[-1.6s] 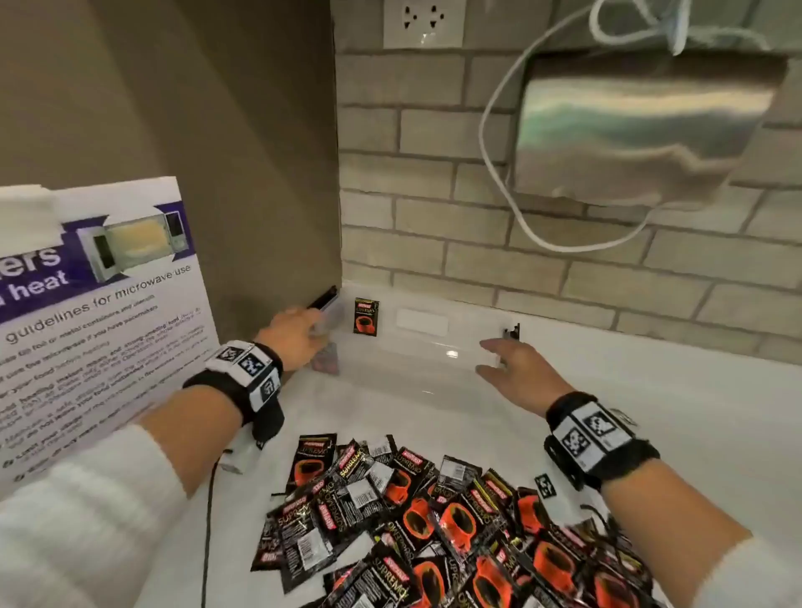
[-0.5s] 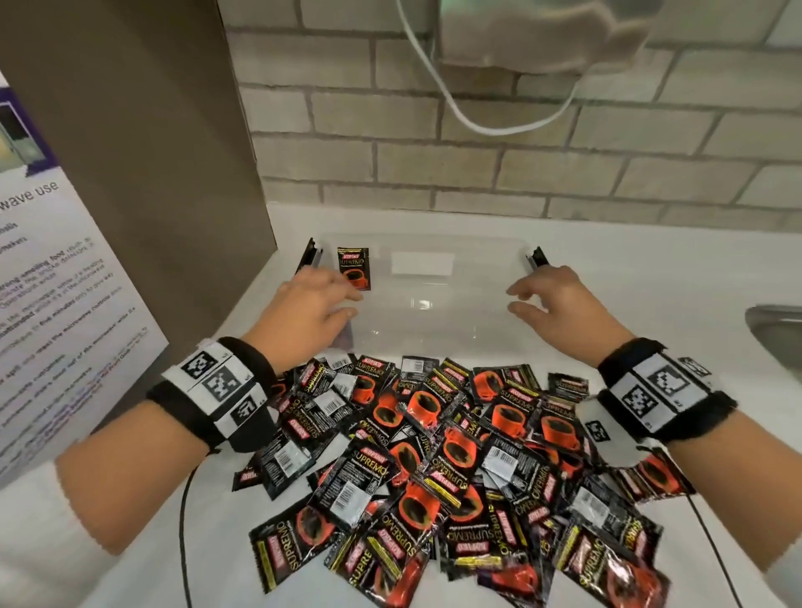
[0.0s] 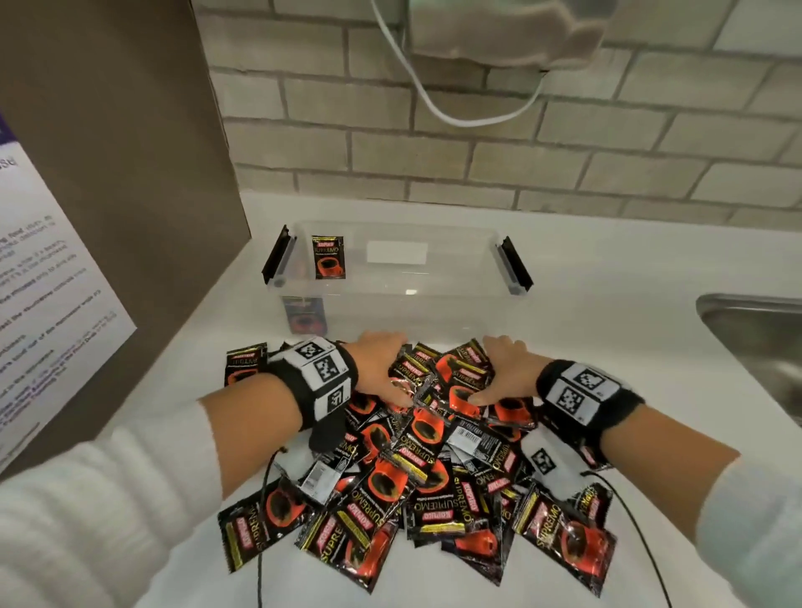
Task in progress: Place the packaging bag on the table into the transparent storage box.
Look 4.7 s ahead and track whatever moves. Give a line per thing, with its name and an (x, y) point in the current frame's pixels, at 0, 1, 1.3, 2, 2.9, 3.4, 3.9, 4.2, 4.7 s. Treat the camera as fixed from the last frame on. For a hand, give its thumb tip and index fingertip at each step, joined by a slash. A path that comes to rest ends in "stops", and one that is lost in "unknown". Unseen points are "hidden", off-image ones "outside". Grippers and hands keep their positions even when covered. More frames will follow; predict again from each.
few black coffee sachets: (466, 370) (449, 244) (432, 293) (432, 293) hidden hidden hidden hidden hidden
handful of black coffee sachets: (411, 370) (406, 339) (417, 249) (403, 280) (403, 280) hidden hidden hidden hidden
handful of black coffee sachets: hidden hidden hidden (448, 375) (481, 255) (447, 287) hidden hidden hidden
handful of black coffee sachets: hidden hidden hidden (404, 363) (413, 341) (410, 263) hidden hidden hidden
handful of black coffee sachets: hidden hidden hidden hidden hidden hidden (294, 372) (285, 369) (309, 335)
handful of black coffee sachets: hidden hidden hidden hidden hidden hidden (345, 360) (325, 364) (353, 345)
left hand: (413, 402)/(407, 347) (395, 360)/(401, 321) (414, 264)/(417, 229) (402, 374)/(394, 346) (420, 354)/(420, 304) (406, 247)/(386, 210) (295, 376)/(280, 352) (291, 417)/(273, 337) (311, 356)/(303, 319)
right hand: (467, 403)/(481, 365) (452, 232)/(467, 213) (492, 249)/(490, 235) (460, 419)/(452, 352) (467, 248)/(478, 229) (445, 235)/(457, 219) (346, 380)/(379, 354) (319, 381)/(353, 363) (335, 349)/(338, 328)

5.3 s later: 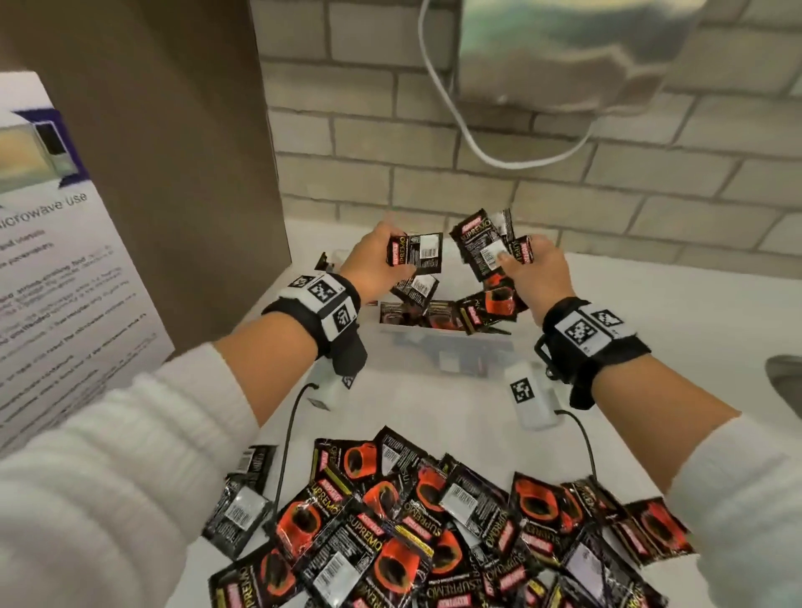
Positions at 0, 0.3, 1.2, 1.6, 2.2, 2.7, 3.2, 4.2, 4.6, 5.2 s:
handful of black coffee sachets: (415, 266) (413, 313) hidden hidden hidden hidden hidden hidden hidden hidden
handful of black coffee sachets: (490, 257) (480, 306) hidden hidden hidden hidden hidden hidden hidden hidden
handful of black coffee sachets: hidden hidden (274, 543) (297, 477) (357, 310) (436, 312) hidden hidden hidden hidden
handful of black coffee sachets: hidden hidden (326, 485) (357, 435) (482, 261) (496, 313) hidden hidden hidden hidden
handful of black coffee sachets: hidden hidden hidden hidden hidden (424, 474) (433, 477) (416, 448) (418, 309) (417, 311)
handful of black coffee sachets: hidden hidden hidden hidden hidden (494, 501) (469, 477) (478, 433) (504, 285) (475, 316)
left hand: (412, 264)/(401, 235) (423, 287)/(413, 270) (250, 593)/(297, 448) (296, 504)/(302, 440) (348, 320)/(355, 288) (449, 288)/(441, 252) (435, 526)/(440, 435) (425, 442)/(424, 401) (431, 293)/(420, 282) (418, 276)/(415, 277)
right hand: (501, 249)/(507, 252) (494, 286)/(492, 283) (339, 538)/(325, 428) (363, 443)/(371, 425) (493, 269)/(483, 263) (539, 278)/(527, 263) (464, 517)/(454, 430) (463, 416)/(485, 420) (509, 256)/(513, 269) (484, 274)/(482, 272)

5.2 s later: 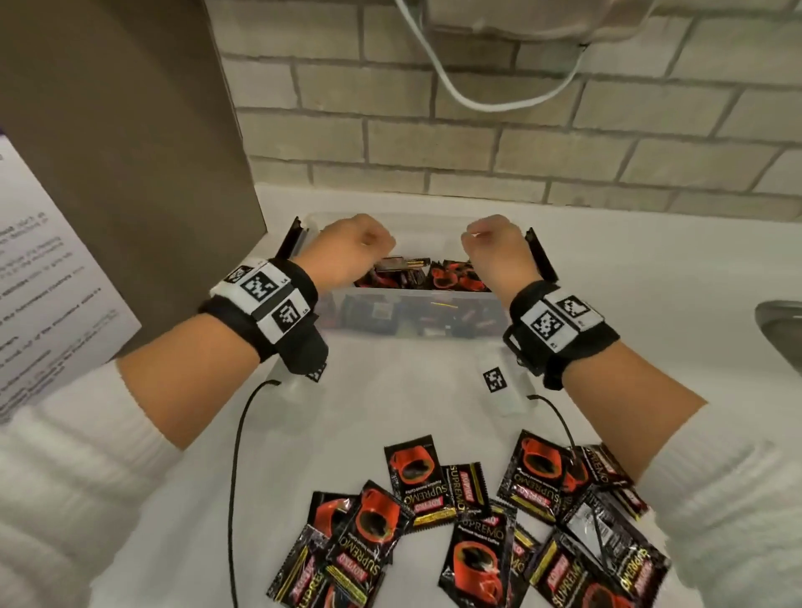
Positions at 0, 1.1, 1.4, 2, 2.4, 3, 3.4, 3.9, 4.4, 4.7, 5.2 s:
handful of black coffee sachets: (341, 547) (358, 335) (396, 201) hidden hidden hidden hidden hidden hidden hidden hidden
black coffee sachet: (420, 479) (442, 290) (492, 234) hidden hidden hidden hidden hidden hidden hidden hidden
few black coffee sachets: hidden (460, 508) (460, 508) (460, 508) (475, 545) (436, 487) (396, 336) (404, 233) hidden hidden hidden
few black coffee sachets: hidden (547, 479) (547, 479) (547, 479) (541, 476) (512, 438) (505, 351) (466, 268) hidden hidden hidden
pair of black coffee sachets: hidden hidden hidden hidden hidden (546, 539) (546, 539) (546, 539) (546, 539) (546, 539) (531, 526)
left hand: (393, 236)/(391, 237) (352, 350)/(364, 321) (398, 221)/(383, 194) (480, 409)/(465, 383) (492, 587)/(494, 465) (455, 499)/(471, 473) (419, 320)/(416, 313) (401, 208)/(403, 220) (448, 270)/(443, 250) (463, 474)/(501, 405) (481, 475)/(498, 418)
right hand: (464, 230)/(463, 229) (437, 284)/(444, 274) (491, 233)/(503, 218) (496, 339)/(500, 330) (521, 456)/(580, 434) (513, 466)/(535, 422) (511, 363)/(529, 327) (493, 248)/(480, 222) (516, 304)/(499, 285) (516, 414)/(529, 397) (498, 566)/(532, 479)

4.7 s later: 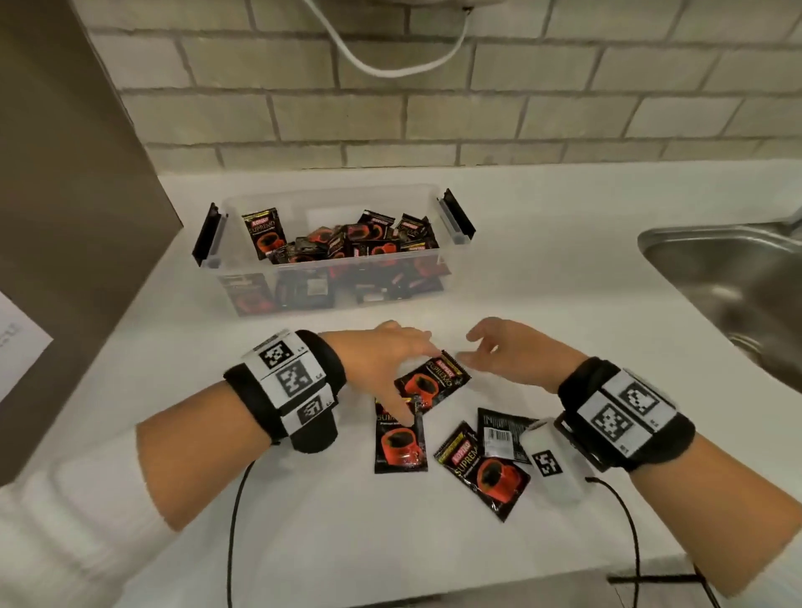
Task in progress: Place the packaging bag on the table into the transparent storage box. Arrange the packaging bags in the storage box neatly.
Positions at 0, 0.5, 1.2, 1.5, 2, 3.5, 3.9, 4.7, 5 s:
transparent storage box: (336, 251) (336, 251) (336, 251) (336, 251) (358, 257) (379, 274) stops
pair of black coffee sachets: (414, 411) (416, 404) (356, 191) (358, 219) hidden hidden hidden hidden hidden
pair of black coffee sachets: (491, 458) (480, 447) (441, 398) (434, 262) (376, 233) hidden hidden hidden hidden
stack of black coffee sachets: hidden hidden hidden hidden (269, 241) (295, 284) (287, 249) (262, 250) (277, 245)
black coffee sachet: hidden hidden hidden hidden hidden hidden hidden (295, 258) (275, 244)
left hand: (415, 414)/(442, 350) (433, 413)/(441, 364) (341, 173)/(326, 170) (279, 216)/(261, 205) (252, 266)/(231, 246) (275, 285)/(246, 266) (283, 245)/(259, 211) (250, 234)/(261, 221) (277, 236)/(279, 220)
right hand: (453, 353)/(464, 338) (455, 482)/(475, 407) (421, 416)/(422, 376) (395, 260)/(412, 232) (361, 239)/(356, 235) (310, 283)/(300, 290) (294, 241)/(291, 234) (297, 247)/(282, 237) (277, 232)/(287, 198)

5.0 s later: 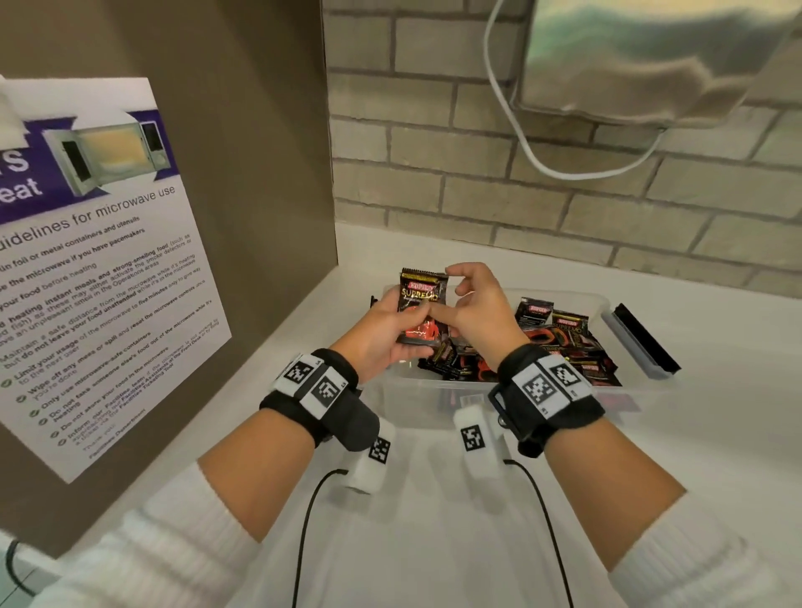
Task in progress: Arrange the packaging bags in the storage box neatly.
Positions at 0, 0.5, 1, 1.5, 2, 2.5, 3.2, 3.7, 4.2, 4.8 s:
stack of black coffee sachets: (421, 307) (414, 286) (410, 291) (430, 295) (440, 311) (441, 319) (447, 284) (505, 302) (513, 355) (523, 339)
black coffee sachet: (422, 307) (415, 288) hidden hidden hidden hidden hidden hidden hidden hidden
black coffee sachet: hidden (453, 339) (466, 302) (471, 303) (441, 311) hidden hidden hidden hidden hidden
left hand: (428, 302)/(432, 287) (427, 289)/(429, 270) (408, 255)/(434, 272) (426, 255)/(461, 292) (458, 279)/(477, 311) (465, 279)/(482, 311) (461, 281)/(477, 294) unknown
right hand: (428, 298)/(444, 270) (450, 350)/(456, 328) (497, 309)/(475, 288) (474, 295)/(488, 245) (442, 313)/(449, 248) (420, 357)/(435, 267) (448, 260)/(442, 260) (526, 296)/(522, 296) (542, 350)/(526, 339) (552, 319)/(538, 325)

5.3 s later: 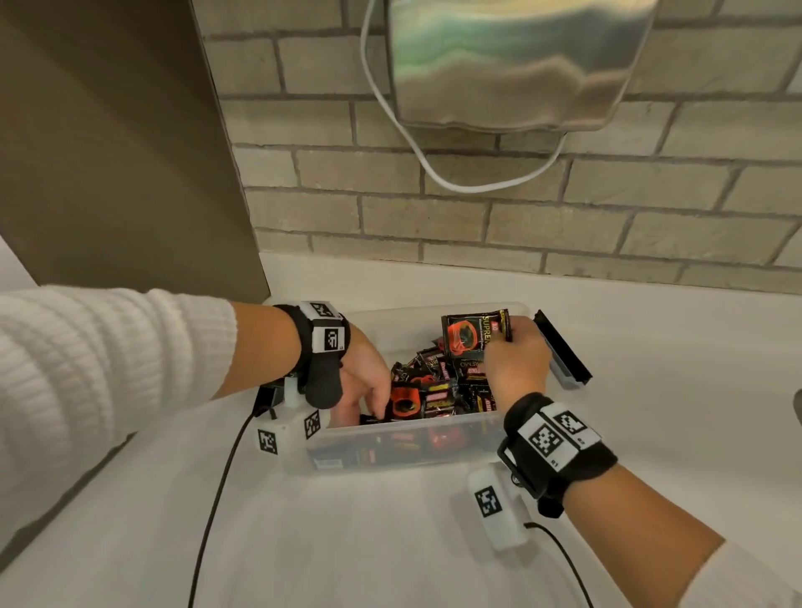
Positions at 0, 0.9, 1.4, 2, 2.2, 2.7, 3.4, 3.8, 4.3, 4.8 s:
stack of black coffee sachets: (476, 333) (489, 319) (553, 274) (363, 306) (333, 344) (320, 357) (323, 364) stops
black coffee sachet: hidden hidden hidden (350, 397) (350, 397) (350, 397) (350, 397) (350, 397) (340, 407) (331, 384)
right hand: (501, 339)/(486, 334) (517, 318)/(511, 309) (576, 278)/(574, 264) (370, 277)/(361, 276) (332, 316)/(326, 317) (323, 334)/(324, 328) (344, 379)/(362, 384) (349, 377)/(352, 388) (347, 416)/(372, 393) (349, 400)/(355, 376)

